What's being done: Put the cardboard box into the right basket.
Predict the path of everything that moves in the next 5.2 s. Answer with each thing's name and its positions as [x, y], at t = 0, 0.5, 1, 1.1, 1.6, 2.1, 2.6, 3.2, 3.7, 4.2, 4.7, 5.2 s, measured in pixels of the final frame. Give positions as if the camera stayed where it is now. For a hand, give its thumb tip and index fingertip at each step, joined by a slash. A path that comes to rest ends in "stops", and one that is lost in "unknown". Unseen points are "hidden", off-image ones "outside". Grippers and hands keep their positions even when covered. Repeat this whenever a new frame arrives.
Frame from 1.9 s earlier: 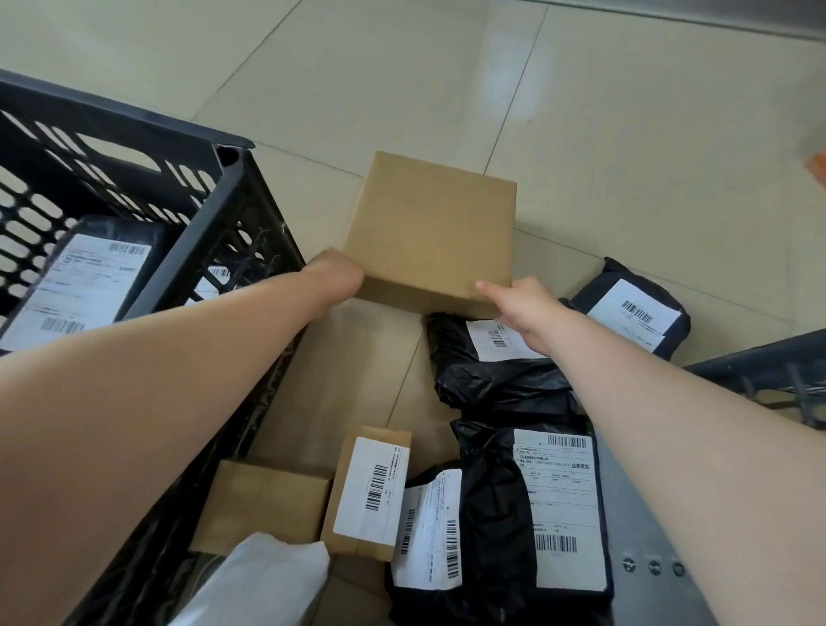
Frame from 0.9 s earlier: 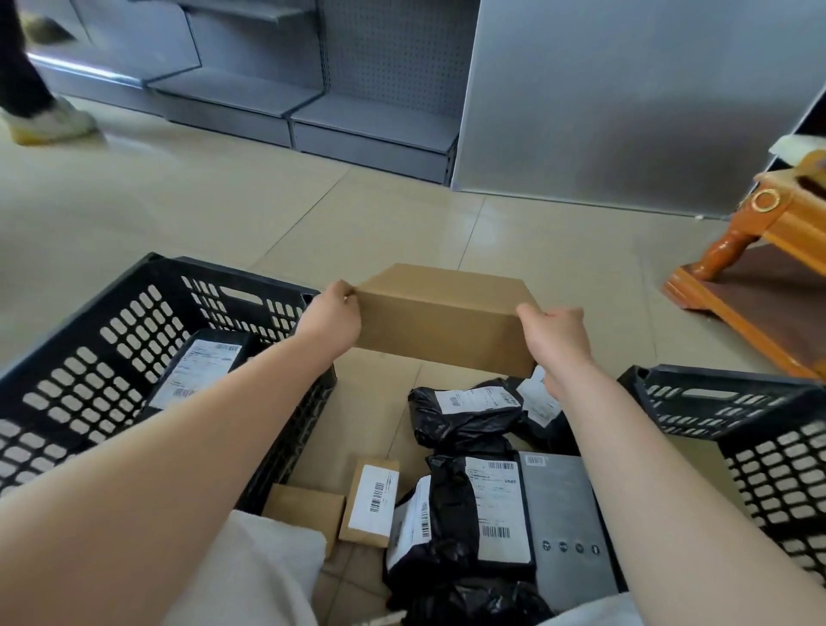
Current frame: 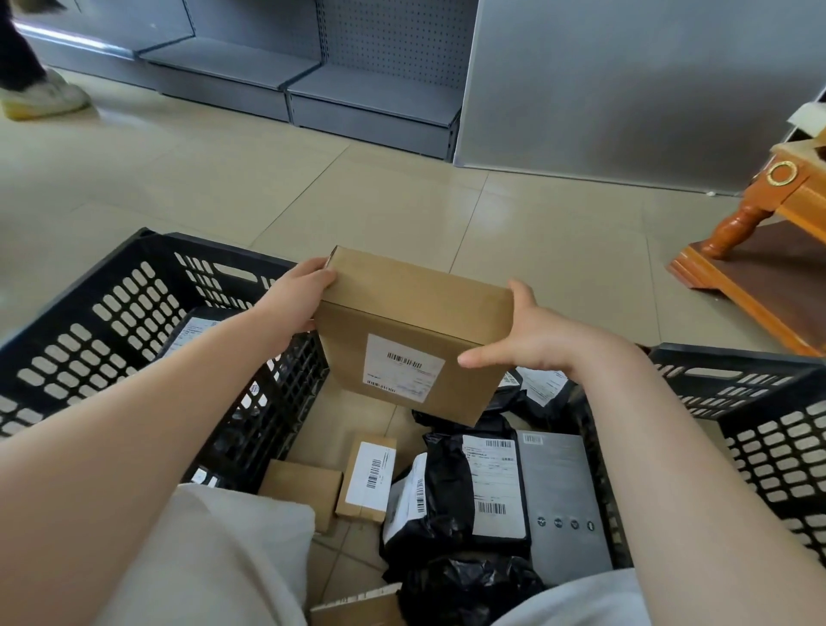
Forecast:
large flat cardboard box: [413, 336] [427, 332] [429, 281] [425, 278] [407, 295] [409, 376] [494, 330] [646, 318] [790, 375] [800, 489] [742, 475] [737, 476]
left hand: [330, 270]/[341, 261] [342, 251]/[336, 255] [359, 295]/[337, 317] [359, 287]/[357, 315] [361, 280]/[346, 254] [380, 341]/[400, 286] [416, 299]/[384, 289] [547, 312]/[533, 331] [708, 362]/[641, 359] [685, 468]/[685, 432] [675, 464]/[682, 433] [678, 470]/[685, 433]
right hand: [462, 361]/[515, 280] [487, 345]/[520, 302] [510, 288]/[512, 296] [511, 285]/[511, 294] [503, 310]/[556, 273] [491, 386]/[483, 322] [563, 319]/[554, 320] [801, 347]/[735, 354] outside outside [795, 513]/[777, 532] [786, 529]/[792, 551]

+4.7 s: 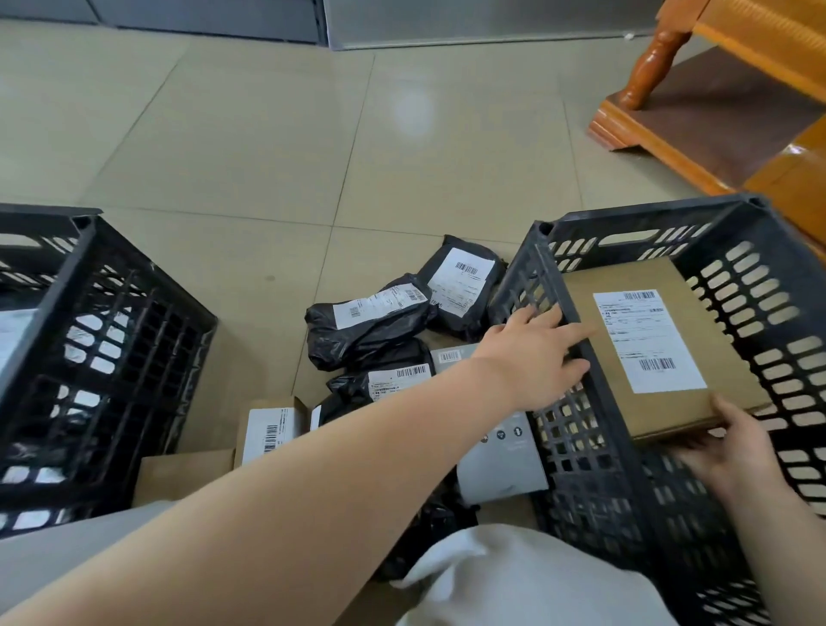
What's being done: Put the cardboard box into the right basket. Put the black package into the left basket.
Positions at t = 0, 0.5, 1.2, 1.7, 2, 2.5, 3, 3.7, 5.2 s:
large flat cardboard box: [658, 346] [655, 346] [545, 325] stops
black package with white label: [338, 403] [338, 403] [338, 403] [332, 449] [337, 444] [325, 440] [316, 418] [354, 350] outside
left hand: [582, 355]/[590, 316] [585, 361]/[593, 315] [402, 318]/[398, 298] [360, 410]/[326, 395] [341, 419]/[330, 404] [324, 384]/[317, 396] [291, 346]/[289, 369] [339, 321]/[338, 323] outside
right hand: [713, 372]/[697, 393] [705, 388]/[712, 405] [614, 258]/[672, 217] [424, 369]/[443, 326] [384, 419]/[397, 394] [349, 433]/[368, 410] [344, 412]/[368, 375] [426, 312]/[406, 314] outside

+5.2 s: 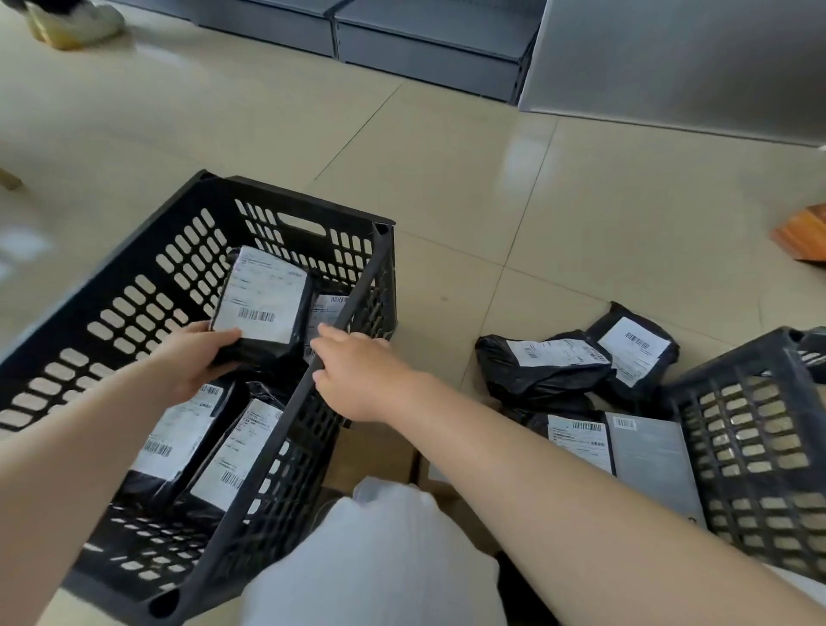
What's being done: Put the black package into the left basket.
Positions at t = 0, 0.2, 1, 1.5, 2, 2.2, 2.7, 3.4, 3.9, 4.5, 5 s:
black package with white label: [262, 305] [302, 314] [312, 307] stops
black package with white label: [574, 441] [574, 441] [574, 441] [574, 441] [574, 441] [574, 441] [579, 481] [582, 457] [547, 388] [411, 291] [232, 267]
left hand: [241, 335]/[240, 329] [277, 339]/[270, 320] [314, 337]/[268, 322] [352, 259]/[340, 229] [453, 362]/[449, 327] [449, 380]/[448, 359] [451, 404]/[456, 399] [481, 412]/[479, 398] [507, 405]/[482, 355] [360, 293]/[358, 257] [185, 282]/[192, 260]
right hand: [324, 364]/[318, 351] [334, 358]/[324, 366] [338, 349]/[312, 333] [433, 309]/[428, 324] [547, 376]/[547, 362] [561, 419]/[555, 390] [576, 449]/[558, 426] [586, 402]/[576, 410] [566, 327]/[554, 325] [455, 231]/[466, 217] [342, 330]/[343, 285]

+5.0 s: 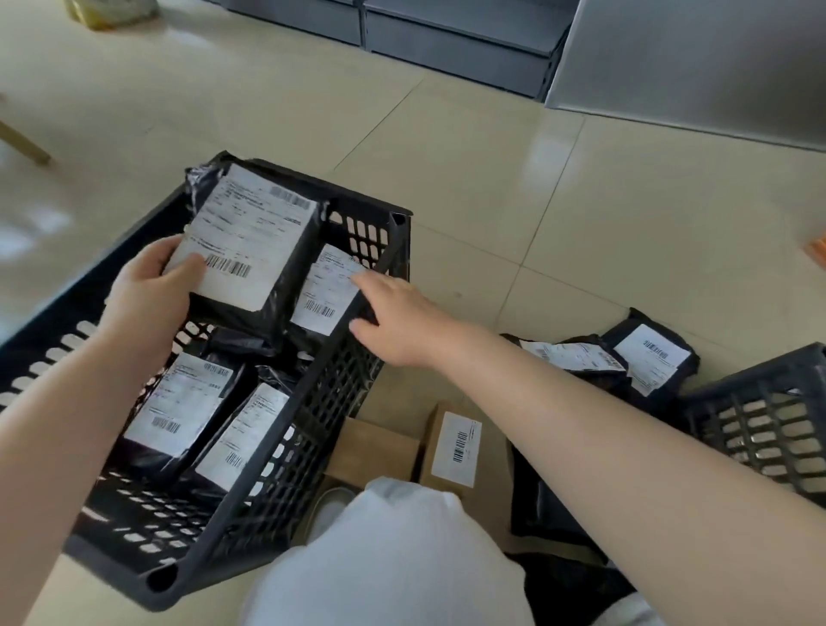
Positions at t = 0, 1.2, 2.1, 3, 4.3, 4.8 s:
black package with white label: [248, 248] [277, 283] [262, 283] stops
crumpled black package with white label: [568, 361] [568, 361] [568, 361] [559, 366] [555, 317] [502, 334]
left hand: [202, 261]/[209, 240] [274, 312]/[250, 281] [418, 286]/[406, 228] [426, 378]/[417, 351] [438, 357]/[442, 361] [433, 336]/[448, 348]
right hand: [354, 318]/[357, 274] [383, 366]/[356, 295] [465, 319]/[477, 252] [598, 378]/[579, 375] [582, 332]/[571, 310] [551, 352]/[525, 325]

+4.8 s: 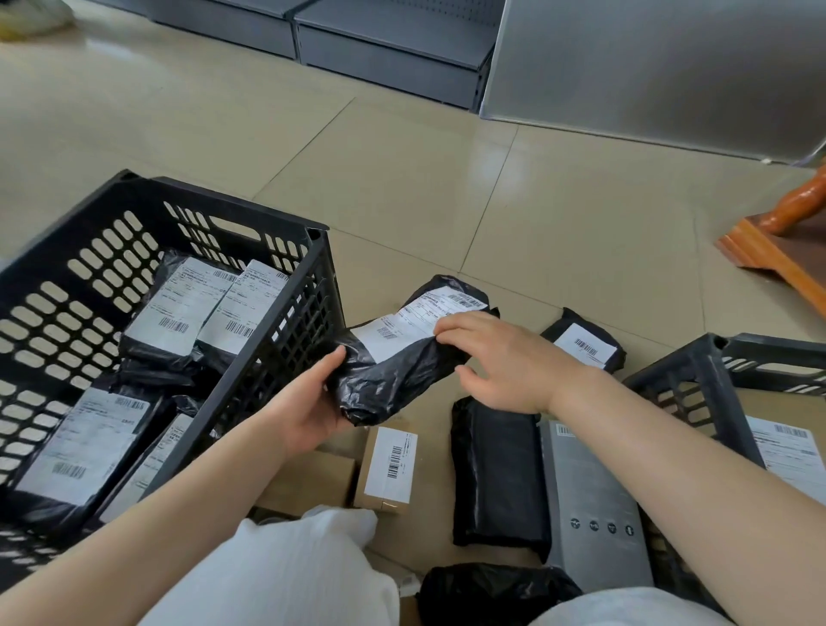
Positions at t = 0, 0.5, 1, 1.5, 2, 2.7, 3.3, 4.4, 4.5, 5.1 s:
crumpled black package with white label: [410, 346] [398, 350] [411, 301] [294, 270] [142, 316] [168, 375] [148, 390] [167, 451] stops
left hand: [349, 352]/[369, 363] [353, 367]/[353, 370] [355, 353]/[365, 333] [232, 306]/[256, 308] [94, 391]/[117, 375] [123, 431]/[134, 409] [147, 412]/[154, 366] [159, 504]/[139, 441] [155, 504]/[138, 437] [200, 341]/[176, 308]
right hand: [460, 361]/[437, 335] [468, 344]/[467, 303] [463, 285]/[451, 310] [372, 261]/[360, 272] [237, 340]/[253, 309] [258, 413]/[225, 358] [271, 411]/[221, 356] [266, 414]/[222, 357] [267, 413]/[219, 357] [386, 338]/[365, 300]

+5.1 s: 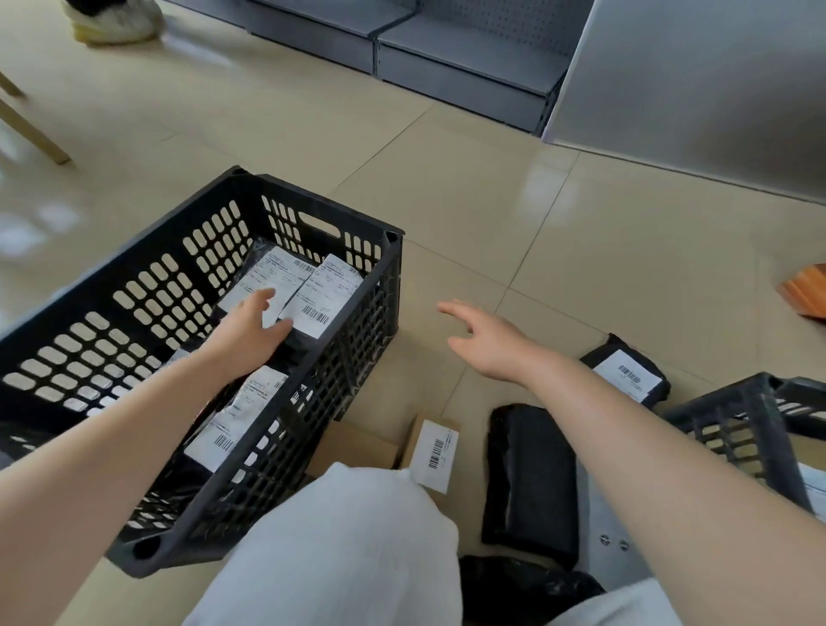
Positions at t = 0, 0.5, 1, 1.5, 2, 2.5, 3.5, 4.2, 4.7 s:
rectangular black package with white label: [532, 481] [532, 481] [532, 481] [529, 469] [531, 471] [521, 427] [493, 343] [487, 341] [467, 330]
left hand: [290, 319]/[271, 288] [407, 330]/[411, 295] [404, 365]/[411, 342] [405, 380]/[413, 359] [402, 398]/[412, 377] [410, 392]/[419, 377] [462, 346]/[472, 361] [456, 368]/[441, 329] [465, 364]/[460, 352]
right hand: [451, 336]/[434, 300] [574, 416]/[581, 391] [531, 461]/[567, 437] [500, 470]/[556, 437] [506, 477]/[560, 442] [524, 419]/[551, 407] [532, 354]/[510, 346] [539, 323]/[506, 344] [495, 364]/[492, 360]

